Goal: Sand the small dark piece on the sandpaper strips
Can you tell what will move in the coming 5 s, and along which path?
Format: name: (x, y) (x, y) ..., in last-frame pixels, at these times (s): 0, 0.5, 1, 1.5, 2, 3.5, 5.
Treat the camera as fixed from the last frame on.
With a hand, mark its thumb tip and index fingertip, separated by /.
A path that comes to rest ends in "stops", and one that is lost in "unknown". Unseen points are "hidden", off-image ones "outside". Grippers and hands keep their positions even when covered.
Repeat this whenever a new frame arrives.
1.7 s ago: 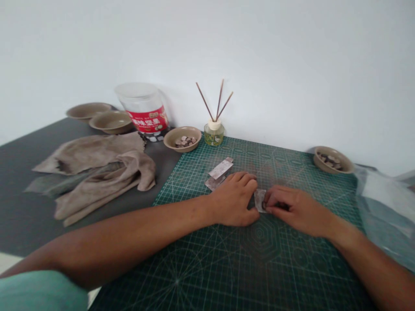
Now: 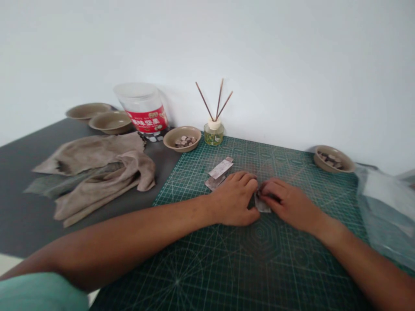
small dark round piece: (259, 194) (265, 193) (266, 206) (258, 197) (264, 190) (268, 196) (371, 247)
right hand: (266, 197)/(265, 201) (267, 199)/(268, 202) (267, 208)/(268, 213) (267, 199)/(263, 202) (268, 197)/(266, 200) (268, 202)/(267, 204) (395, 257)/(359, 222)

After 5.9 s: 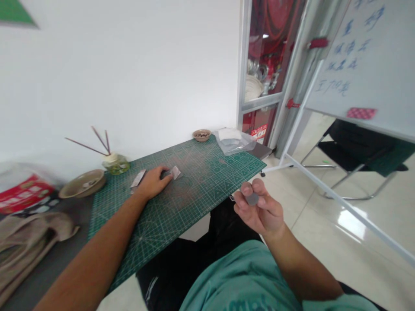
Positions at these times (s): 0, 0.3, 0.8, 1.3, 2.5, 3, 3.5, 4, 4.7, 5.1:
small dark round piece: (252, 200) (252, 205) (257, 199) (255, 194) (256, 195) (261, 190) (261, 183) (263, 180) (267, 179) (264, 181)
left hand: (173, 176)/(170, 170) (175, 177)/(172, 169) (174, 179)/(176, 175) (178, 180)/(177, 175) (178, 181)/(176, 172) stops
right hand: (259, 203)/(259, 190) (260, 209)/(257, 193) (268, 204)/(258, 188) (266, 201)/(258, 186) (262, 202)/(260, 187) (261, 200)/(266, 185) (263, 188)/(267, 186) (264, 184)/(266, 176) (265, 185)/(270, 175) (263, 188)/(268, 178)

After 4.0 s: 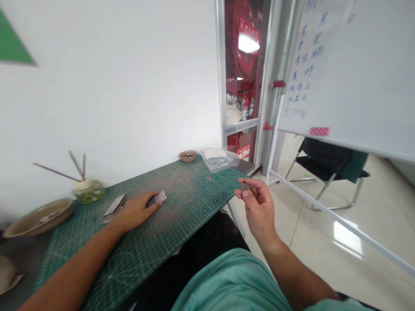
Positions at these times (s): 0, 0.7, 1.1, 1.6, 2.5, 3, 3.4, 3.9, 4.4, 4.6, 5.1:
small dark round piece: (244, 187) (247, 185) (245, 187) (244, 188) (248, 188) (248, 187) (247, 184) (249, 185) (250, 182) (253, 180) (256, 182)
left hand: (162, 203)/(160, 194) (162, 202)/(160, 194) (162, 203)/(160, 194) (162, 203)/(160, 194) (162, 203)/(160, 194) (163, 203)/(160, 195) (163, 203)/(160, 195) (162, 203)/(160, 195) (162, 202)/(159, 194) (162, 202)/(159, 193) (157, 197)/(155, 185)
right hand: (245, 191)/(246, 182) (246, 190)/(249, 181) (245, 193)/(248, 183) (244, 193)/(247, 185) (247, 191)/(250, 185) (251, 185)/(251, 182) (249, 185)/(251, 182) (246, 187)/(250, 182) (249, 186)/(252, 177) (252, 185)/(256, 176) (252, 186)/(257, 178)

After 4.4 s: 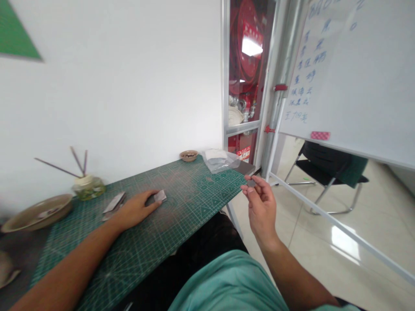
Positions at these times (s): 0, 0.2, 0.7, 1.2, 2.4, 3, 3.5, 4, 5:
small dark round piece: (251, 183) (254, 182) (257, 184) (257, 164) (344, 155) (334, 160) (329, 164) (333, 162) (327, 158)
left hand: (161, 202)/(159, 193) (162, 202)/(158, 192) (157, 196)/(155, 183) (160, 201)/(157, 191) unknown
right hand: (250, 188)/(253, 179) (253, 187)/(257, 178) (253, 188)/(258, 180) (254, 172)/(261, 159) (331, 174)/(368, 147) (323, 179)/(349, 171) (318, 178)/(341, 180) (319, 175)/(346, 150) (323, 177)/(324, 172)

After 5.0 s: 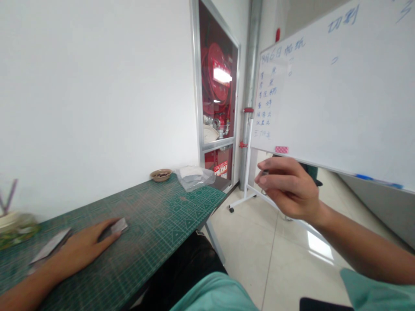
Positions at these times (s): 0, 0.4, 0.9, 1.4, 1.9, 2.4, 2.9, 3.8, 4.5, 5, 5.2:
small dark round piece: (265, 174) (265, 174) (235, 199) (147, 220) (121, 219) (89, 224) hidden hidden (107, 221) stops
worn grey sandpaper strip: (119, 226) (119, 226) (119, 229) (121, 228) (120, 233) (124, 231) (120, 217) (47, 232) stops
pale sandpaper strip: (51, 245) (51, 245) (51, 245) (51, 245) (51, 245) (51, 245) (51, 245) (39, 255) (110, 234) stops
left hand: (119, 230)/(119, 220) (120, 231)/(120, 220) (122, 232)/(122, 221) (132, 227)/(138, 217) (118, 223)/(114, 221) (89, 226)/(83, 227) (103, 226)/(104, 225) (117, 231)/(126, 222) (108, 225)/(110, 221) (105, 224)/(105, 221) (103, 224)/(102, 221)
right hand: (267, 188)/(259, 185) (261, 183)/(259, 170) (230, 209)/(228, 200) (145, 227)/(142, 219) (118, 227)/(111, 221) (120, 240)/(119, 230) (114, 213)/(111, 212) (57, 256)/(56, 245) (110, 226)/(105, 229) (115, 226)/(98, 223) (115, 224)/(98, 221)

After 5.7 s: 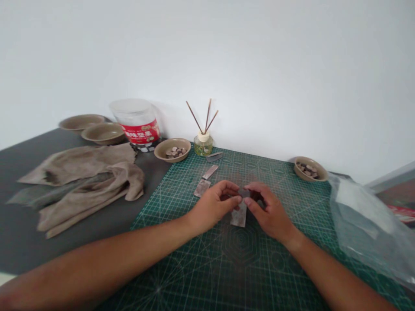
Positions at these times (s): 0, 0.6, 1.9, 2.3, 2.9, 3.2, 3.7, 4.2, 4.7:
small dark round piece: (244, 194) (242, 210) (238, 214) (238, 214) (238, 218) (238, 214) (235, 217) (237, 206) (238, 214)
left hand: (241, 198)/(239, 192) (237, 222)/(239, 201) (232, 226)/(241, 202) (231, 225)/(240, 197) (232, 226)/(240, 190) stops
right hand: (248, 200)/(245, 191) (243, 215)/(238, 208) (242, 221)/(236, 220) (243, 221)/(237, 221) (242, 221)/(238, 225) (241, 220)/(238, 224) (239, 218)/(236, 222) (242, 214)/(238, 217) (241, 219)/(239, 224)

